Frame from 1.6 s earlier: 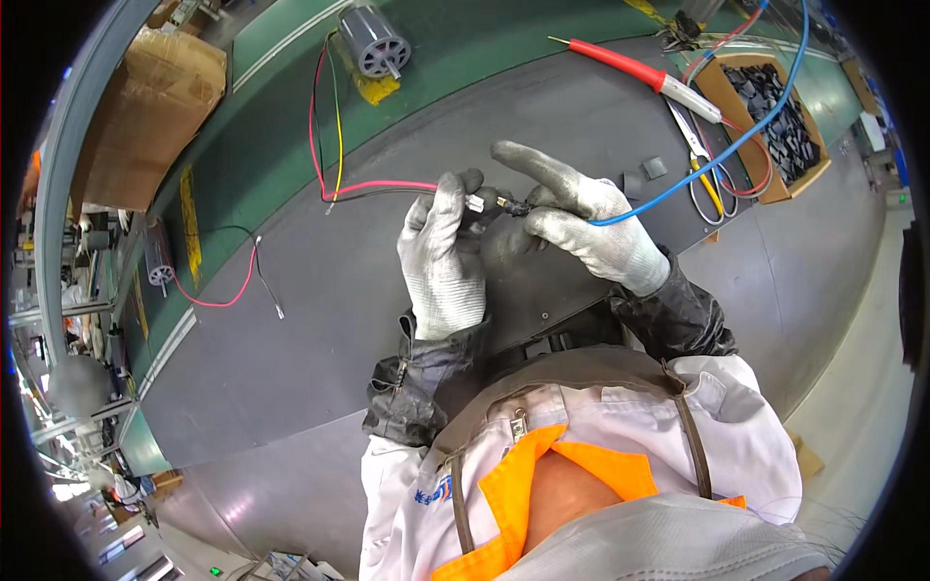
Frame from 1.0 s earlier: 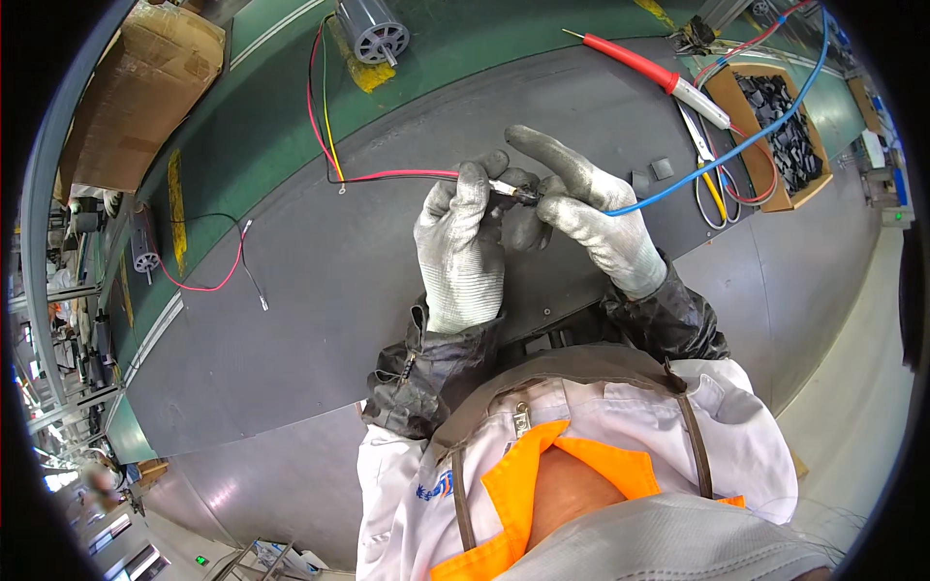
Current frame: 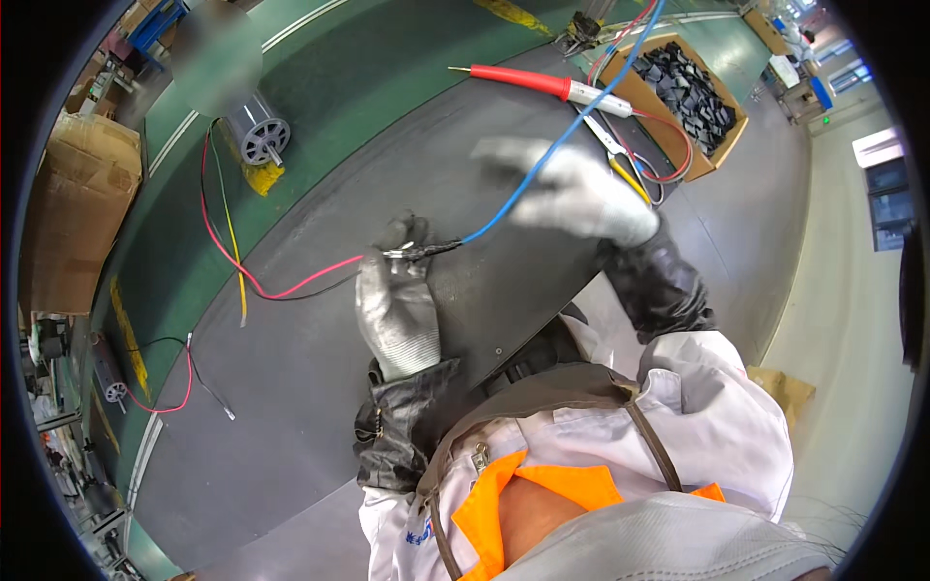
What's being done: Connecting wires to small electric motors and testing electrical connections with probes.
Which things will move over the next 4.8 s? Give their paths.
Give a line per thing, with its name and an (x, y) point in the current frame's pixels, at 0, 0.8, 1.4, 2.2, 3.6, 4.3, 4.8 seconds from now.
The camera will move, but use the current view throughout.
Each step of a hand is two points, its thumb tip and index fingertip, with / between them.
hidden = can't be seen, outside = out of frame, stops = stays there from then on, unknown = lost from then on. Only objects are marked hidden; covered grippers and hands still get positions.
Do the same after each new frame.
red and white test probe: (549, 86) (366, 112) (361, 122) (589, 111) (622, 145) (630, 119) (630, 119)
blue test cable with black clip: (545, 157) (619, 138) (628, 137) (614, 148) (616, 160) (621, 167) (651, 21)
red and black motor lead wires: (262, 292) (271, 292) (274, 285) (261, 285) (278, 243) (251, 281) (153, 311)
left hand: (362, 261)/(394, 232) (399, 249)/(436, 222) (416, 240)/(440, 214) (400, 257)/(433, 236) (401, 249)/(440, 228) (342, 288)/(363, 275) (286, 313)/(249, 288)
right hand: (516, 206)/(489, 143) (426, 104)/(417, 93) (423, 102)/(398, 97) (641, 149)/(629, 115) (668, 197)/(666, 161) (558, 219)/(516, 215) (508, 65)/(502, 33)

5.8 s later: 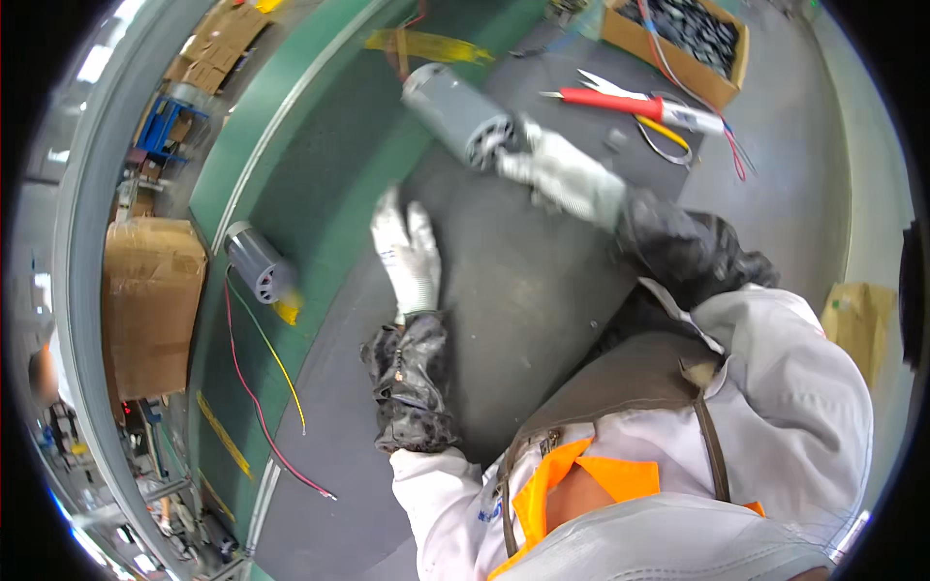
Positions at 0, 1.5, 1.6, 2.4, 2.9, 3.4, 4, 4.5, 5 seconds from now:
grey cylindrical motor with wires: (458, 116) (524, 278) (524, 275) (520, 254) (527, 249) (522, 224) (579, 164) (564, 183) (553, 189)
small black plastic cover: hidden (491, 252) (490, 253) (495, 254) (483, 248) (470, 242) hidden hidden hidden
small black plastic cover: (616, 139) (616, 139) (616, 139) (616, 139) (616, 139) (616, 139) (612, 112) (608, 96) (518, 176)
left hand: (418, 207)/(395, 185) (448, 251)/(450, 237) (452, 250)/(454, 235) (470, 239)/(454, 226) (462, 235)/(442, 225) (455, 237)/(439, 223) (510, 156)/(480, 138) (492, 199)/(486, 186) (480, 199)/(470, 183)
right hand: (495, 158)/(497, 130) (498, 229)/(475, 220) (497, 232)/(470, 219) (495, 235)/(494, 240) (475, 228)/(461, 208) (490, 200)/(472, 199) (600, 101)/(579, 82) (620, 97)/(611, 82) (531, 161)/(492, 157)

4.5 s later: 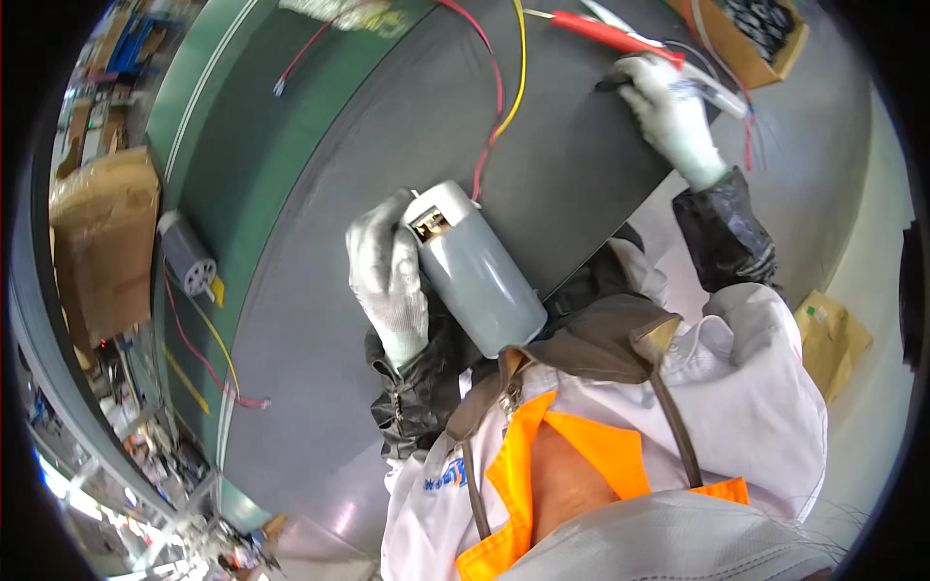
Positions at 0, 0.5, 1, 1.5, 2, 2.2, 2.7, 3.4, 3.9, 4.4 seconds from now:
grey cylindrical motor with wires: (472, 270) (486, 249) (493, 253) (498, 259) (500, 252) (505, 261) (483, 237) (469, 225) (320, 39) (291, 32)
small black plastic cover: (610, 83) (444, 199) (429, 206) (436, 208) (437, 192) (433, 192) (416, 179) (429, 194) hidden hidden
left hand: (407, 224)/(408, 197) (395, 219)/(391, 187) (401, 215)/(398, 186) (400, 211)/(401, 186) (424, 203)/(397, 176) (431, 207)/(405, 175) (394, 198)/(370, 174) (512, 255)/(500, 220) (336, 31)/(302, 23) (383, 200)/(392, 191)
right hand: (625, 90)/(618, 70) (462, 184)/(418, 165) (430, 177)/(377, 148) (441, 198)/(456, 197) (458, 171)/(434, 154) (446, 199)/(418, 156) (448, 154)/(423, 147) (462, 137)/(427, 122) (503, 58)/(477, 27) outside

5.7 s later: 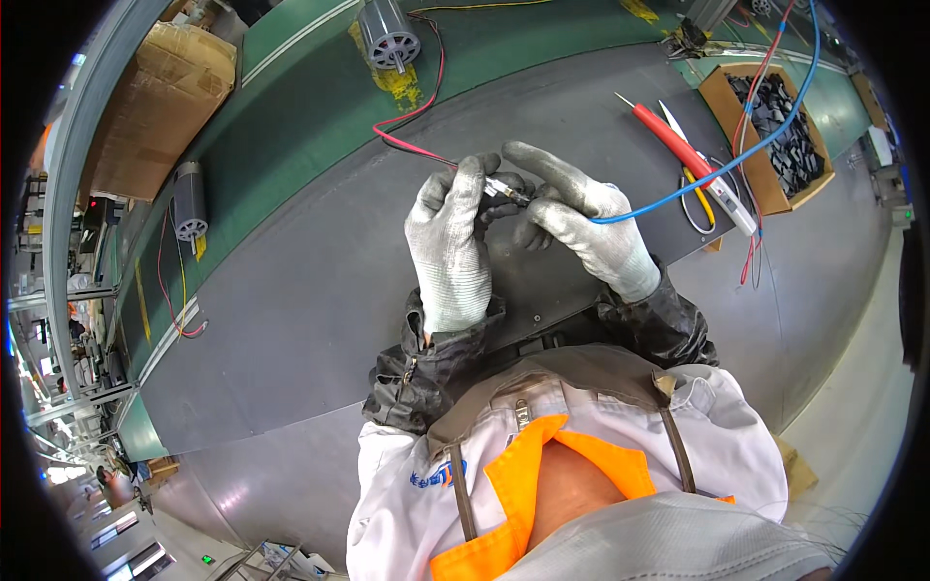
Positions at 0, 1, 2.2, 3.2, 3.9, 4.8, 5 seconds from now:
red and white test probe: (692, 160) (686, 142) (532, 80) (739, 115) stops
blue test cable with black clip: (712, 176) (696, 133) (679, 135) (704, 56) stops
grey cylindrical motor with wires: outside outside outside outside outside (556, 105) (523, 212)
left hand: (466, 163)/(488, 162) (476, 187)/(503, 179) (486, 193)/(512, 177) (246, 277)/(208, 280) (536, 139)/(540, 115) (484, 89)/(471, 69) (468, 138)/(476, 124)
right hand: (537, 210)/(514, 151) (703, 195)/(711, 154) (577, 99)/(558, 71) (642, 191)/(630, 175) outside (573, 160)/(578, 137) (593, 258)/(582, 213)

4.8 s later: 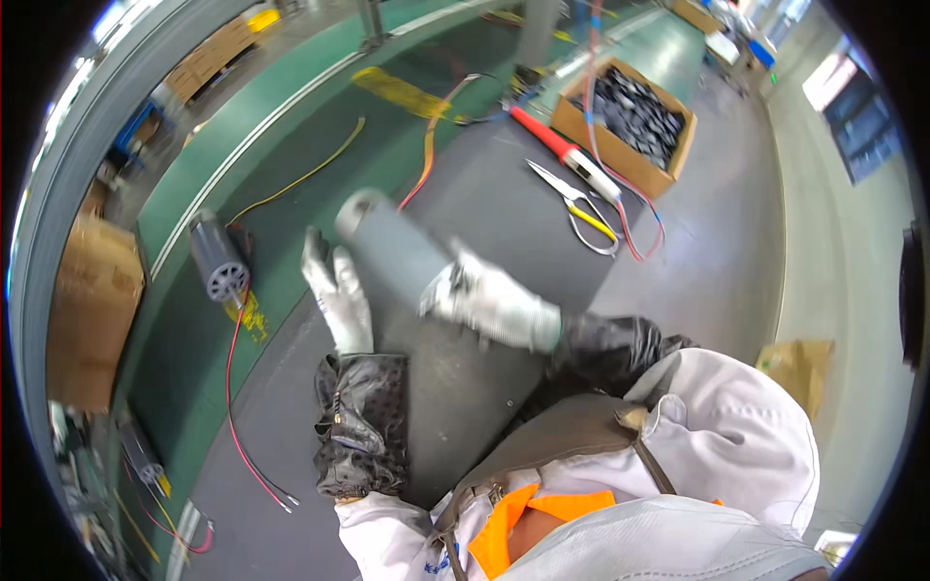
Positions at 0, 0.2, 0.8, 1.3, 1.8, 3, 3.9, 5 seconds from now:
grey cylindrical motor with wires: (395, 250) (424, 360) (477, 359) (475, 350) (471, 340) (445, 359) (462, 318) (457, 286)
handful of black plastic covers: hidden hidden hidden (576, 173) (544, 204) stops
small black plastic cover: hidden hidden hidden hidden (534, 195) (421, 314) (444, 300) (441, 303)
left hand: (334, 256)/(317, 238) (337, 314)/(341, 293) (394, 324)/(389, 304) (396, 322)/(391, 305) (397, 319)/(392, 298) (395, 316)/(399, 291) (421, 299)/(418, 283) (419, 292)/(418, 284)
right hand: (435, 288)/(433, 258) (493, 370)/(467, 329) (624, 138)/(620, 126) (574, 179)/(562, 167) (544, 199)/(529, 168) (420, 299)/(395, 272) (449, 290)/(450, 300) (437, 295)/(410, 283)

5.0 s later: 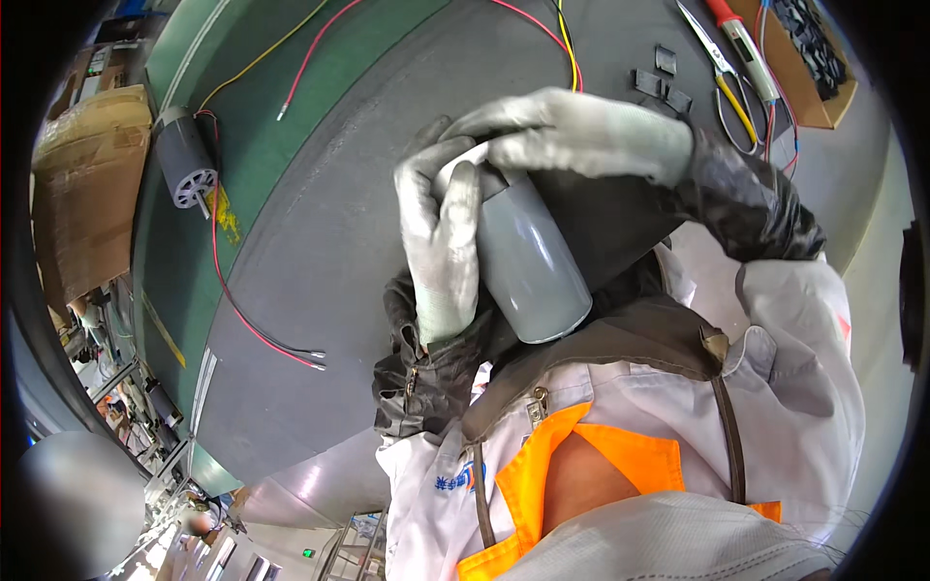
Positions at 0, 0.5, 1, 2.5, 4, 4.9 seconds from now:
grey cylindrical motor with wires: (525, 250) (521, 250) (525, 237) (451, 292) (563, 189) (562, 179)
small black plastic cover: hidden (656, 102) (656, 102) (656, 102) (526, 117) (523, 118)
left hand: (462, 170)/(464, 147) (453, 165)/(438, 136) (458, 154)/(439, 123) (376, 257)/(368, 234) (488, 114)/(488, 89) (498, 105)/(478, 95)
right hand: (489, 175)/(452, 139) (470, 160)/(444, 120) (479, 151)/(455, 105) (531, 199)/(504, 182) (522, 91)/(486, 49) (555, 63)/(522, 46)

